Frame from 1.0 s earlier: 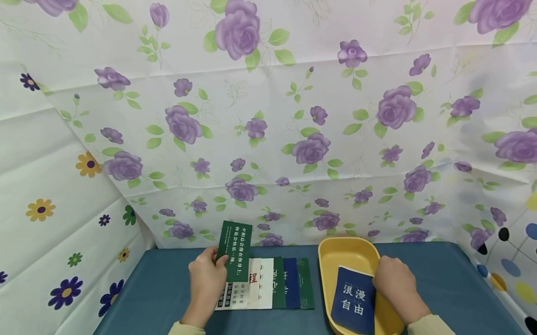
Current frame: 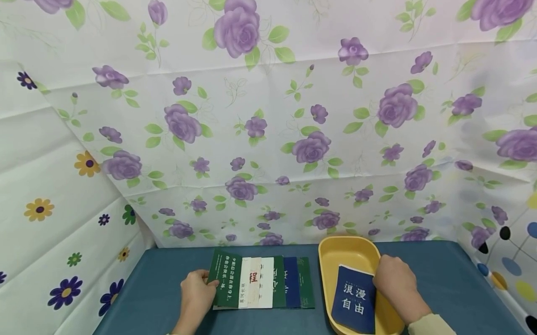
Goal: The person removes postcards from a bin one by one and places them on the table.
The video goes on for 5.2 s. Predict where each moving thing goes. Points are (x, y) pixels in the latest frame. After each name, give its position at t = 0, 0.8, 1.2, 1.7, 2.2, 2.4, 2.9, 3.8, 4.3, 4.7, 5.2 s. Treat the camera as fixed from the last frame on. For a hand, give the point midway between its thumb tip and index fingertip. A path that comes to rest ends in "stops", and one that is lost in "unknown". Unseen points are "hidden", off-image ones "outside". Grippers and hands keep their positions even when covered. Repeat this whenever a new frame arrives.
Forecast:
blue postcard reading 浪漫自由: (354, 300) (354, 300) (354, 300) (354, 300) (354, 300) (354, 300) (354, 300) (354, 300) (363, 293) stops
left hand: (213, 274) (213, 281) (213, 284) (218, 270) (263, 246) (281, 244) (312, 250) (351, 281) (355, 294) (351, 294) (350, 295)

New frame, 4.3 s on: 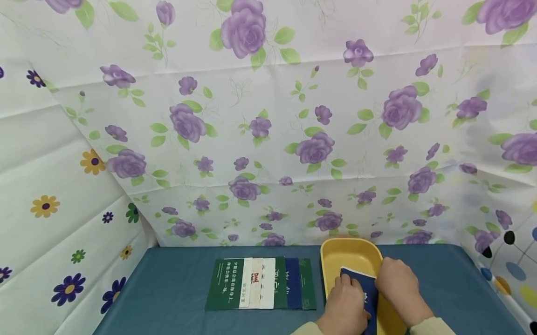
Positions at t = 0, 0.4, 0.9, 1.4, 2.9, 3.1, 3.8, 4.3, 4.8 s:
blue postcard reading 浪漫自由: (366, 295) (365, 294) (366, 295) (366, 295) (362, 297) (361, 294) (345, 270) (317, 251) (287, 243)
left hand: (357, 296) (353, 296) (352, 297) (348, 293) (347, 290) (346, 286) (329, 262) (303, 246) (273, 238)

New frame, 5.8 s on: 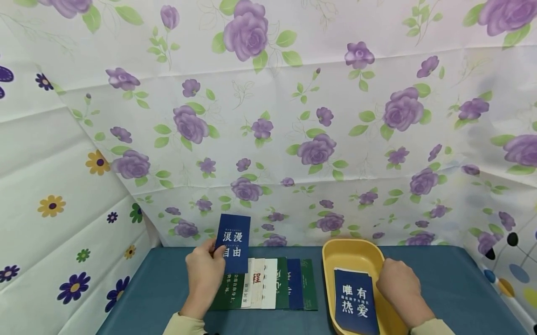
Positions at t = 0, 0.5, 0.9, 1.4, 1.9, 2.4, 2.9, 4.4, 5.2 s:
blue postcard reading 浪漫自由: (232, 244) (212, 263) (215, 276) (219, 281) stops
left hand: (220, 240) (200, 257) (202, 271) (207, 275) (208, 279) (208, 282) (208, 284) (305, 247) (351, 273)

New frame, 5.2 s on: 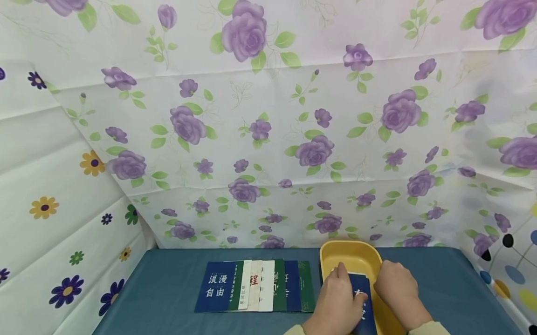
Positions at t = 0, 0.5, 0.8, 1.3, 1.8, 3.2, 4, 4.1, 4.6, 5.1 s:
blue postcard reading 唯有热爱: (362, 291) (362, 292) (363, 292) (365, 294) (366, 297) (362, 297) (336, 273) (332, 268) (287, 251) (245, 247)
left hand: (349, 274) (348, 288) (352, 302) (351, 306) (341, 286) (344, 293) (324, 265) (319, 262) (276, 245) (234, 241)

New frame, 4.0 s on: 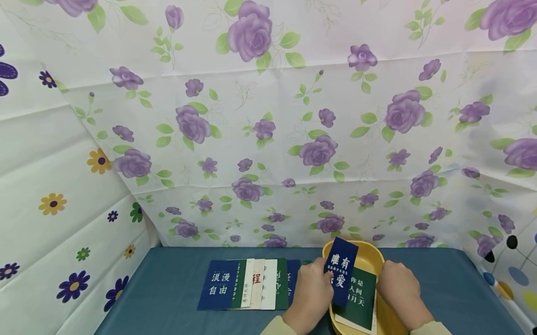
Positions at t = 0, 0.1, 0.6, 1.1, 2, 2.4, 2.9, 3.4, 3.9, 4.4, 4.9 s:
blue postcard reading 唯有热爱: (340, 271) (336, 266) (291, 249) (250, 244) (204, 255) (203, 264) (204, 272) (209, 277) (207, 281) stops
left hand: (326, 264) (322, 261) (279, 244) (237, 240) (192, 251) (189, 260) (190, 268) (196, 274) (196, 277) (196, 282) (194, 282)

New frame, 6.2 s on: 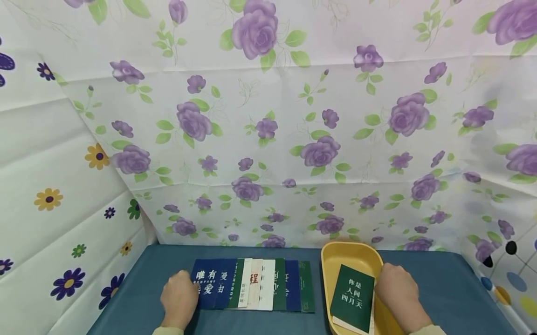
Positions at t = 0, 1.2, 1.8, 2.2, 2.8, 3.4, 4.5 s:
green postcard reading 你是人间四月天: (352, 297) (352, 297) (352, 297) (352, 297) (364, 291) stops
left hand: (193, 280) (292, 239) (333, 255) (347, 267) (353, 281) (351, 290) (344, 283)

